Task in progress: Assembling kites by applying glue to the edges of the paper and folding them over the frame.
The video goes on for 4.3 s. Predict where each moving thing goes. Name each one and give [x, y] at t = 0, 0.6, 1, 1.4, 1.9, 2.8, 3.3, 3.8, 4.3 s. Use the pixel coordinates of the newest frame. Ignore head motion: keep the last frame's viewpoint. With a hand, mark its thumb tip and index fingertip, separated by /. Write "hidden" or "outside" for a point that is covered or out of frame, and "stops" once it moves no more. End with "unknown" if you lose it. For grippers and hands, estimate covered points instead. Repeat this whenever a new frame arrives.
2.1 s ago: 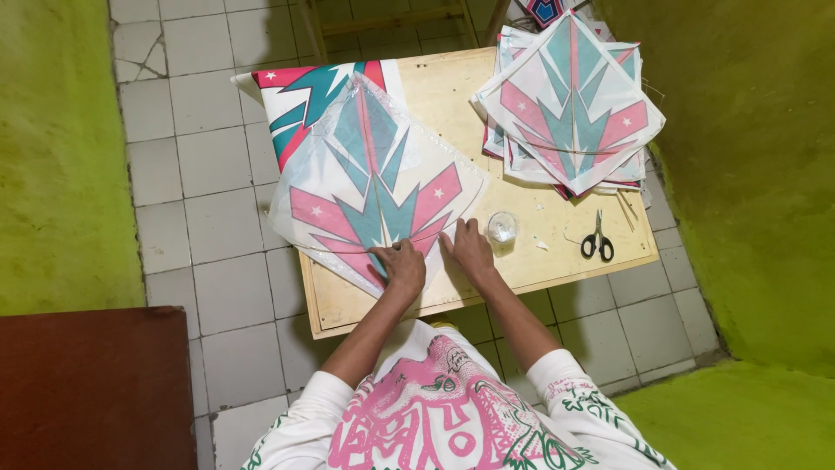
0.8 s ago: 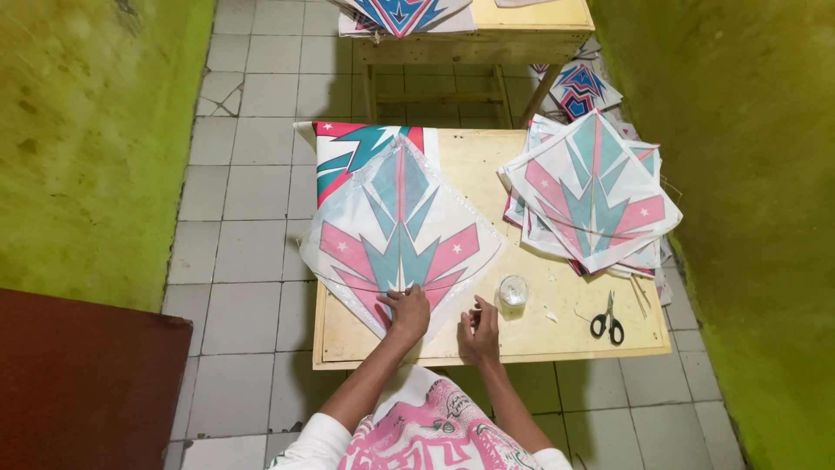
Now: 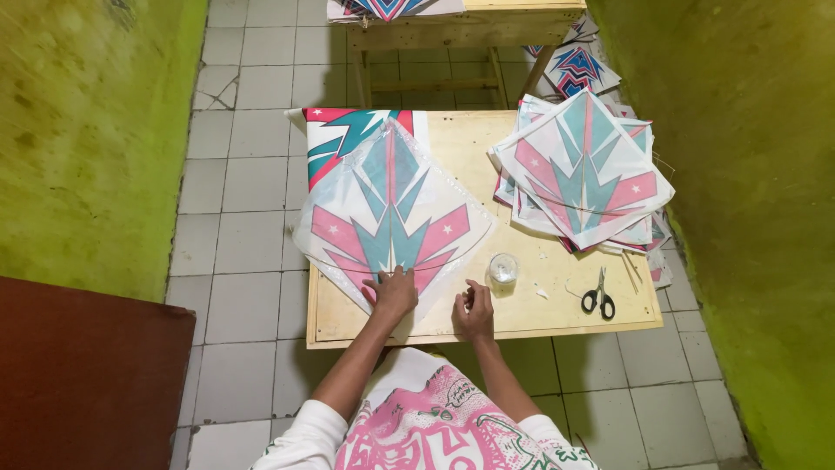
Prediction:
small clear glue jar: [502, 272] [502, 272] [502, 272] [506, 270] [534, 272] stops
left hand: [414, 291]/[409, 271] [380, 298]/[375, 288] [396, 271]/[392, 267] [394, 272]/[391, 269] [390, 277]/[388, 273] [452, 281]/[451, 277] stops
right hand: [459, 294]/[467, 280] [458, 294]/[465, 281] [494, 283]/[505, 270] [499, 283]/[510, 268] [530, 282]/[539, 277] [525, 277]/[546, 261] [471, 294]/[479, 274] [460, 296]/[469, 278] [456, 296]/[472, 282]

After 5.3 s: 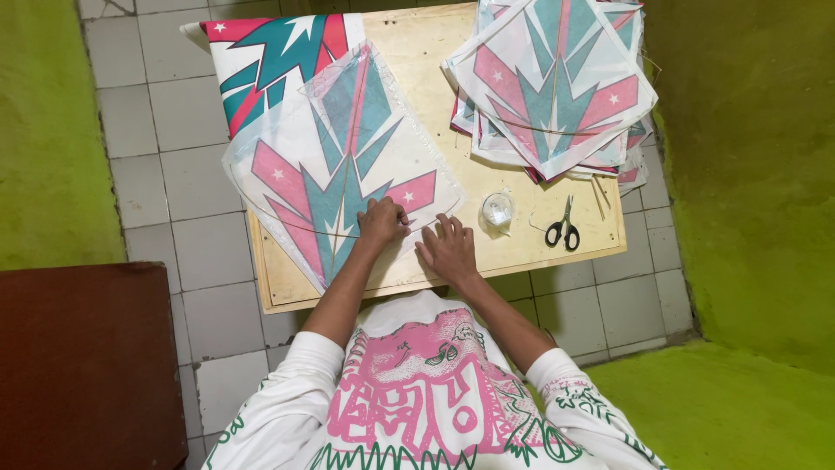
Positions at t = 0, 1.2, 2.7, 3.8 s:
left hand: [407, 230]/[404, 225] [413, 220]/[416, 209] [410, 224]/[431, 202] [405, 232]/[431, 202]
right hand: [418, 243]/[427, 232] [484, 221]/[498, 215] [413, 247]/[433, 228] [440, 230]/[454, 214]

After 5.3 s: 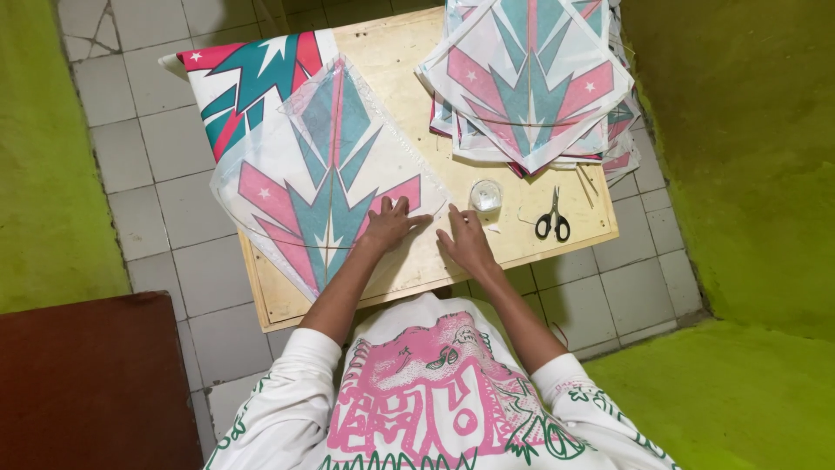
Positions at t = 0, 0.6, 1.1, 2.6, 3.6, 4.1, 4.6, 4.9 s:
left hand: [399, 229]/[428, 220] [402, 228]/[428, 219] [416, 230]/[425, 223] [400, 235]/[427, 221] [401, 231]/[427, 221] [399, 231]/[425, 219] [393, 238]/[419, 209] [395, 240]/[416, 211]
right hand: [439, 232]/[450, 206] [428, 224]/[444, 206] [429, 218]/[447, 198] [428, 227]/[443, 214] [474, 199]/[486, 199] [472, 203]/[489, 202] [424, 238]/[438, 218] [417, 246]/[428, 228]

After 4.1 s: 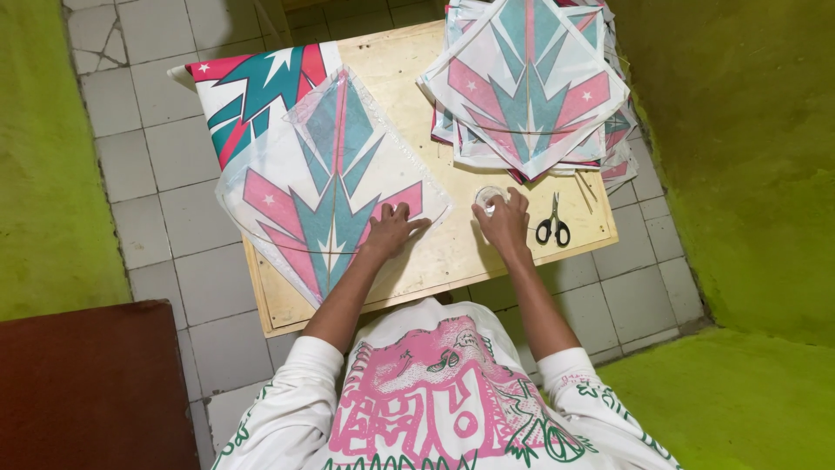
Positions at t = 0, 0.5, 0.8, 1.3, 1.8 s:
left hand: [401, 236]/[426, 224] [394, 243]/[421, 214] [396, 245]/[417, 216] [399, 248]/[415, 217] [405, 239]/[407, 240]
right hand: [473, 207]/[489, 206] [425, 242]/[439, 223] [419, 250]/[430, 233] [434, 236]/[446, 218] [439, 235]/[449, 214]

